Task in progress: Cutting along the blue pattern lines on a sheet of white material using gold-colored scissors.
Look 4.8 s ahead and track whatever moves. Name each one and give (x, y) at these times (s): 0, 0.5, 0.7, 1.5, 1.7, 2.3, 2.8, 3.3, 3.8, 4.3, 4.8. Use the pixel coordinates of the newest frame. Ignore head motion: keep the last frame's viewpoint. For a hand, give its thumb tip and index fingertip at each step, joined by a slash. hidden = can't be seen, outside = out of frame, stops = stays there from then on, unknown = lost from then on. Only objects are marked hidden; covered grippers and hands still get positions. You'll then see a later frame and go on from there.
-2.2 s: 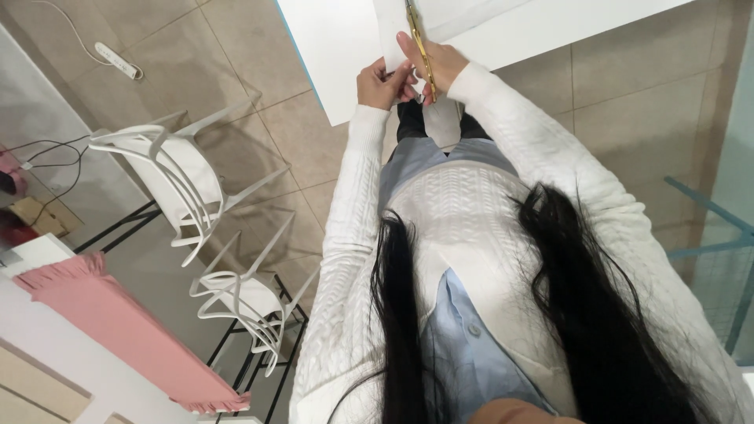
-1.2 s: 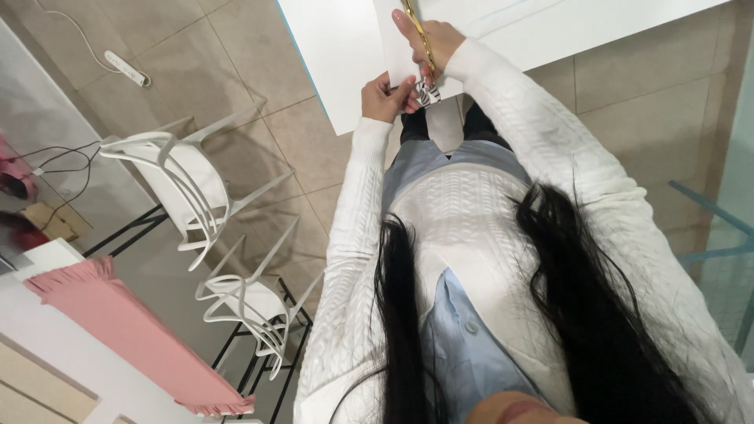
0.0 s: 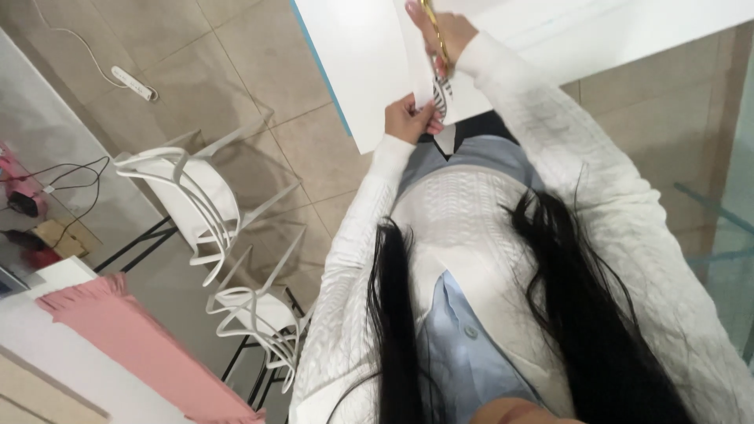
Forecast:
gold-handled scissors: (432, 16) (439, 27) (437, 41) (445, 51) (442, 40) (433, 27) (430, 12) outside outside outside outside
white sheet with blue pattern lines: (530, 21) (586, 4) (579, 9) (578, 15) (578, 15) (572, 16) (574, 14) (574, 14) (576, 18) (576, 11) (575, 12)
white offcut strip: (418, 71) (424, 77) (423, 88) outside outside outside outside outside outside (400, 10) (401, 9)
left hand: (433, 99)/(437, 102) (439, 117)/(442, 120) (443, 127)/(444, 129) outside outside outside (416, 1)/outside (416, 8)/outside (418, 17)/(400, 5) stops
right hand: (408, 11)/(432, 55) (421, 26)/(442, 69) (423, 42)/(441, 79) (443, 76)/(449, 99) (434, 64)/(451, 94) (424, 46)/(429, 67) (420, 27)/(427, 55) (415, 12)/(435, 57) outside/(435, 45) outside/(425, 33) outside/(425, 24)

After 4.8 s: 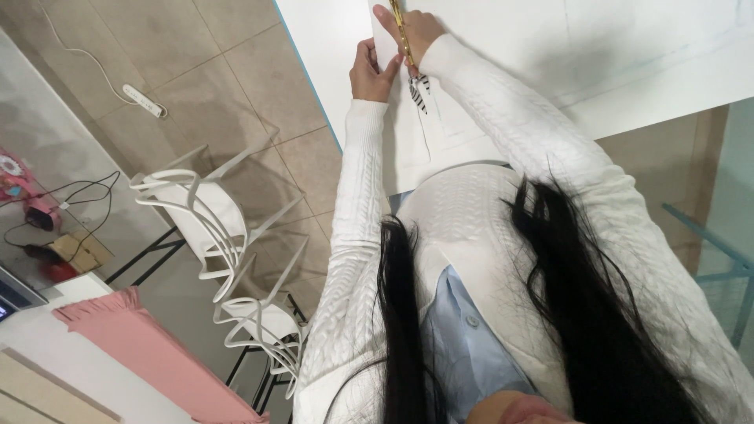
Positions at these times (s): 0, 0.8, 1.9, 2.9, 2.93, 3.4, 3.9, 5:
gold-handled scissors: (398, 16) (667, 31) (603, 172) (518, 185) (518, 184) (522, 178) (531, 178) (572, 132)
white sheet with blue pattern lines: (542, 49) hidden (565, 92) (547, 133) (547, 134) (546, 130) (544, 130) (636, 54)
white offcut strip: (384, 45) hidden (444, 191) (429, 198) (430, 198) (430, 196) (431, 195) (464, 161)
right hand: (377, 13)/(404, 60) (627, 66)/(676, 47) (612, 202)/(616, 195) (516, 206)/(527, 218) (517, 206)/(528, 218) (516, 204)/(536, 214) (529, 202)/(550, 214) (581, 151)/(612, 157)

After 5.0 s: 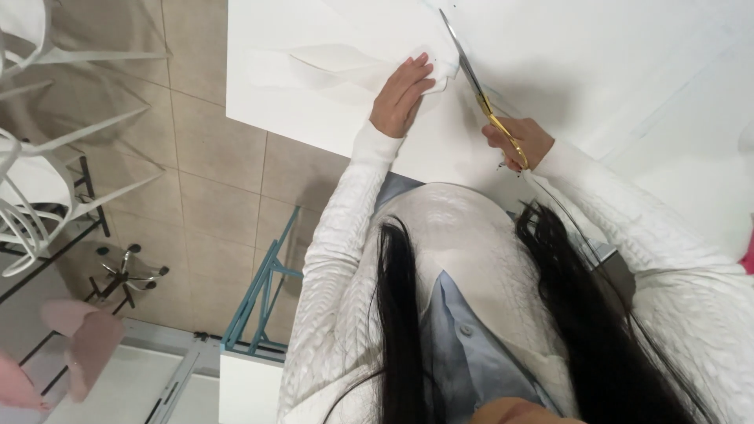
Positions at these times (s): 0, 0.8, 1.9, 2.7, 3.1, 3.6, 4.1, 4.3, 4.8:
gold-handled scissors: (484, 104) (494, 69) (477, 43) (468, 21) (458, 16) (444, 4) outside outside outside
white sheet with blue pattern lines: (577, 53) (598, 29) (591, 13) outside outside outside outside outside outside
white offcut strip: (377, 68) (382, 53) (377, 42) (376, 38) (376, 42) (380, 44) stops
right hand: (483, 126)/(498, 147) (497, 95)/(524, 112) (482, 72)/(512, 86) (473, 62)/(508, 68) (463, 54)/(496, 58) (447, 40)/(486, 48) (428, 26)/(467, 34) (425, 19)/(468, 32) (402, 6)/(455, 23)

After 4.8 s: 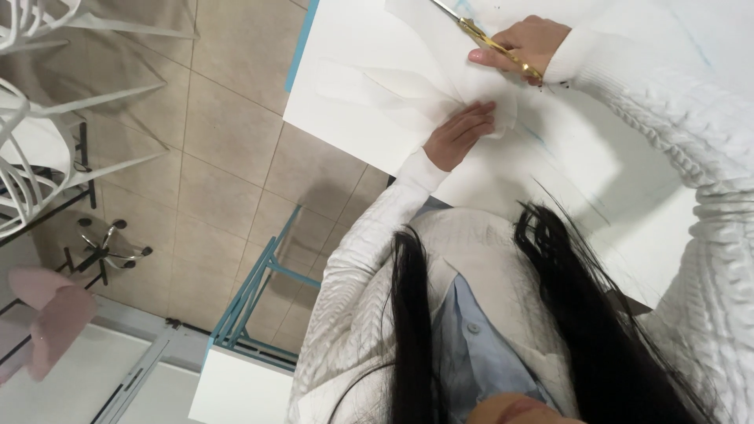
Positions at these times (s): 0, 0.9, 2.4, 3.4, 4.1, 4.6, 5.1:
gold-handled scissors: (471, 29) (547, 99) (396, 211) (333, 168) (330, 155) (329, 153) (335, 141)
white sheet with blue pattern lines: (636, 35) (647, 75) (393, 97) (383, 96) (404, 102) (415, 96) (424, 97)
white offcut strip: (441, 90) (339, 52) (365, 132) (322, 112) (321, 97) (319, 96) (324, 102)
left hand: (481, 135)/(491, 125) (306, 69)/(289, 58) (366, 140)/(372, 114) (327, 119)/(332, 102) (329, 109)/(321, 114) (331, 111)/(324, 115) (335, 117)/(327, 120)
right hand: (468, 55)/(510, 72) (553, 131)/(570, 138) (378, 237)/(385, 234) (317, 191)/(325, 196) (314, 172)/(321, 183) (312, 172)/(316, 186) (318, 160)/(323, 177)

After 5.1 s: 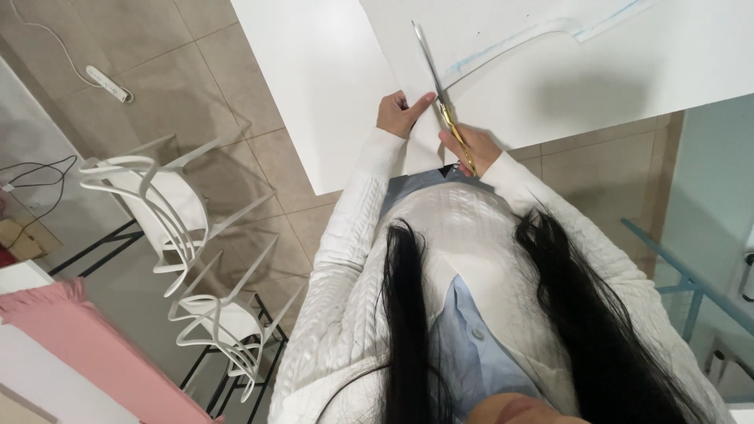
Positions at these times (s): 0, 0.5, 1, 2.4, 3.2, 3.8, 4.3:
gold-handled scissors: (444, 111) (447, 106) (447, 96) (445, 58) (464, 15) outside outside
white sheet with blue pattern lines: (501, 19) (507, 18) (503, 19) outside outside outside outside
white offcut strip: (417, 92) (423, 96) (427, 98) (435, 101) (452, 85) (462, 73) (467, 75)
left hand: (432, 96)/(427, 107) (439, 104)/(433, 113) (441, 111)/(435, 122) (452, 129)/(444, 138) (470, 128)/(464, 136) (484, 129)/(480, 133) (490, 132)/(483, 137)
right hand: (440, 133)/(451, 151) (443, 124)/(455, 146) (441, 114)/(452, 139) (439, 77)/(455, 103) (463, 31)/(480, 62) (474, 3)/(498, 32) outside/(497, 14)

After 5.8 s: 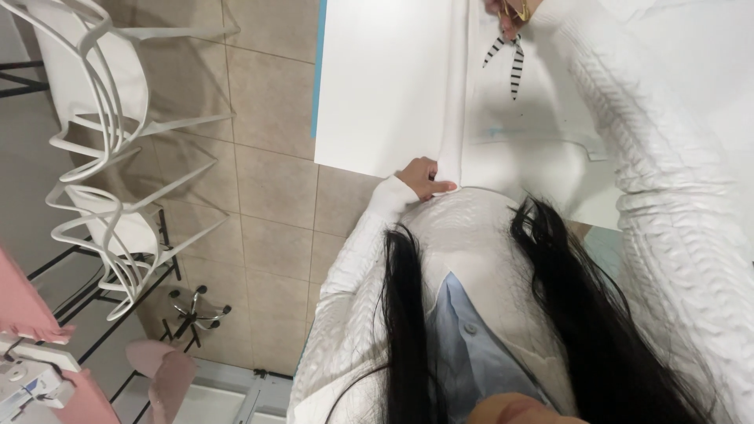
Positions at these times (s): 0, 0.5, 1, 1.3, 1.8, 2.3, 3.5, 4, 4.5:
gold-handled scissors: hidden hidden (469, 46) (461, 154) hidden hidden hidden hidden hidden
white sheet with blue pattern lines: (554, 88) (554, 83) (597, 103) (597, 103) (595, 89) (722, 130) (669, 36) (696, 2) (703, 19)
white offcut strip: (451, 124) (455, 119) (449, 130) (446, 174) hidden hidden hidden hidden hidden
left hand: (456, 189)/(433, 189) (459, 187)/(431, 185) (449, 192)/(439, 186) (448, 188)/(458, 178) (509, 170)/(540, 137) (517, 141)/(545, 115) outside outside (485, 24)/(463, 27)

